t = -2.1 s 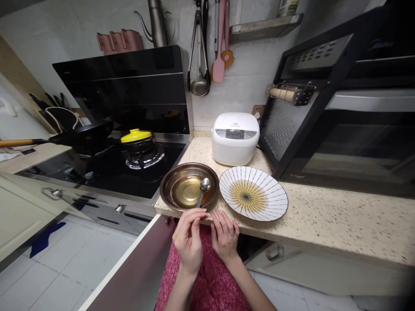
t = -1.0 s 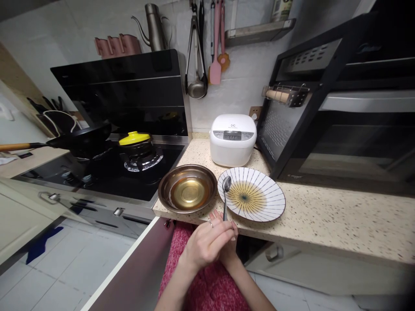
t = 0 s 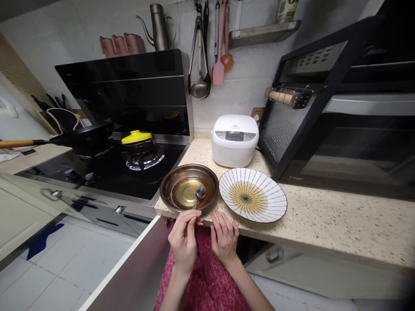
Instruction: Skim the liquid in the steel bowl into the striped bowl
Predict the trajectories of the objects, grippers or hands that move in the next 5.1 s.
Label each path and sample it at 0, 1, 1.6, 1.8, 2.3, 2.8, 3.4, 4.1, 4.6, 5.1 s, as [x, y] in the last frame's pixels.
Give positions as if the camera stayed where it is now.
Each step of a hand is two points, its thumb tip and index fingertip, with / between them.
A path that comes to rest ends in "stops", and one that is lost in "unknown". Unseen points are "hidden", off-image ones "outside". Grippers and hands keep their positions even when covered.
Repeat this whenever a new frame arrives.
small steel spoon: [198, 198] [201, 195] [206, 187] [215, 187] [226, 190] [226, 193] [202, 196] [210, 195] [205, 198] [199, 201]
left hand: [193, 218]/[201, 216] [197, 215]/[205, 213] [198, 215]/[207, 215] [207, 215]/[218, 214] [226, 229]/[237, 227] [223, 228]/[234, 228] [193, 216]/[202, 215] [200, 219]/[210, 220] [196, 215]/[205, 214] [194, 212]/[201, 211]

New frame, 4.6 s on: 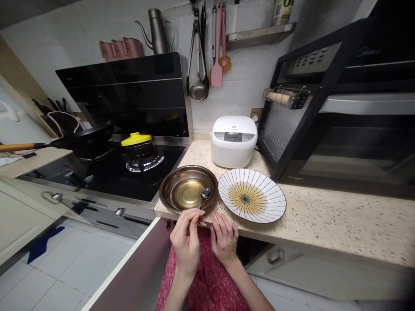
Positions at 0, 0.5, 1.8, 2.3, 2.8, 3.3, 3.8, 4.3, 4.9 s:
small steel spoon: [204, 199] [198, 202] [215, 191] [226, 193] [224, 194] [198, 199] [197, 201] [197, 200] [200, 194]
left hand: [195, 216]/[204, 215] [193, 213]/[200, 212] [208, 222]/[218, 221] [228, 234]/[239, 232] [218, 230]/[228, 230] [191, 219]/[198, 219] [191, 214]/[199, 215] [192, 215]/[199, 215] [195, 221]/[203, 220]

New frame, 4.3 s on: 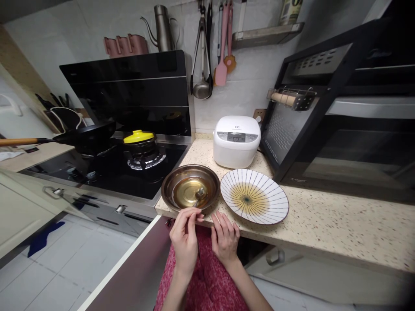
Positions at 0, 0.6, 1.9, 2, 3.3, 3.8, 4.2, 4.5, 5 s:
small steel spoon: [199, 200] [203, 193] [232, 197] [229, 196] [190, 203] [194, 203] [201, 198] [203, 195] [210, 183]
left hand: [194, 214]/[201, 214] [197, 220]/[206, 220] [225, 231]/[236, 232] [220, 225]/[231, 227] [175, 212]/[182, 214] [181, 213]/[188, 215] [187, 213]/[194, 216] [185, 210]/[193, 212] [192, 199]/[200, 201]

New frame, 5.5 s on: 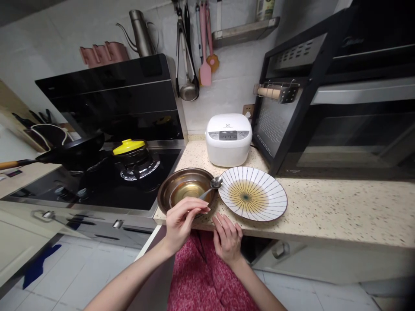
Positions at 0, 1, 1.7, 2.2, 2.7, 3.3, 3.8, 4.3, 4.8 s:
small steel spoon: [211, 188] [223, 197] [204, 197] [200, 203] [199, 204] [199, 202] [201, 201] [204, 193] [211, 191]
left hand: [198, 208]/[207, 209] [212, 233]/[221, 229] [191, 221]/[201, 218] [195, 220]/[202, 219] [196, 221]/[203, 220] [197, 221]/[203, 222] [192, 218]/[199, 221] [191, 218]/[199, 220] [198, 217]/[207, 219]

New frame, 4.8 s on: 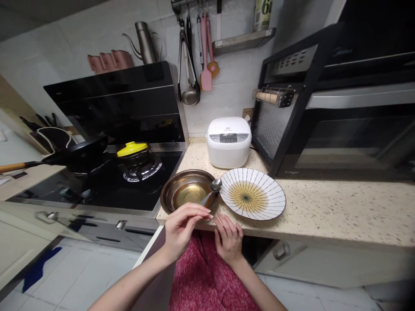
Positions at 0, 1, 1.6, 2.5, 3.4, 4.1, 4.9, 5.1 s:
small steel spoon: [212, 191] [225, 198] [209, 196] [198, 207] [196, 205] [199, 194] [213, 184] [216, 188]
left hand: [200, 215]/[208, 218] [215, 236]/[224, 231] [191, 223]/[205, 219] [186, 221]/[197, 217] [193, 219]/[198, 222] [183, 210]/[190, 213] [200, 199]/[207, 203] [204, 206]/[212, 209]

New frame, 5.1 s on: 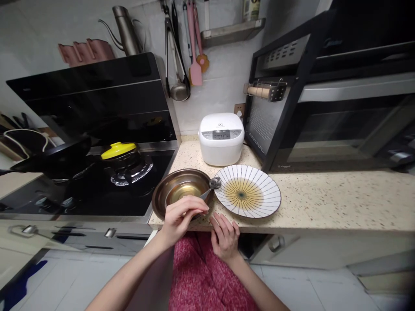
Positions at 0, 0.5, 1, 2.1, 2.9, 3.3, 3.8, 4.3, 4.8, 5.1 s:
small steel spoon: [211, 188] [216, 192] [200, 184] [189, 195] [190, 197] [194, 198] [194, 188] [205, 186] [214, 187] [216, 187]
left hand: [199, 208]/[208, 211] [202, 223]/[214, 222] [177, 200]/[184, 201] [182, 202]/[186, 199] [185, 213]/[188, 213] [182, 209]/[184, 209] [179, 204]/[182, 204] [188, 207]/[193, 208] [197, 212]/[209, 211] [196, 219]/[211, 212]

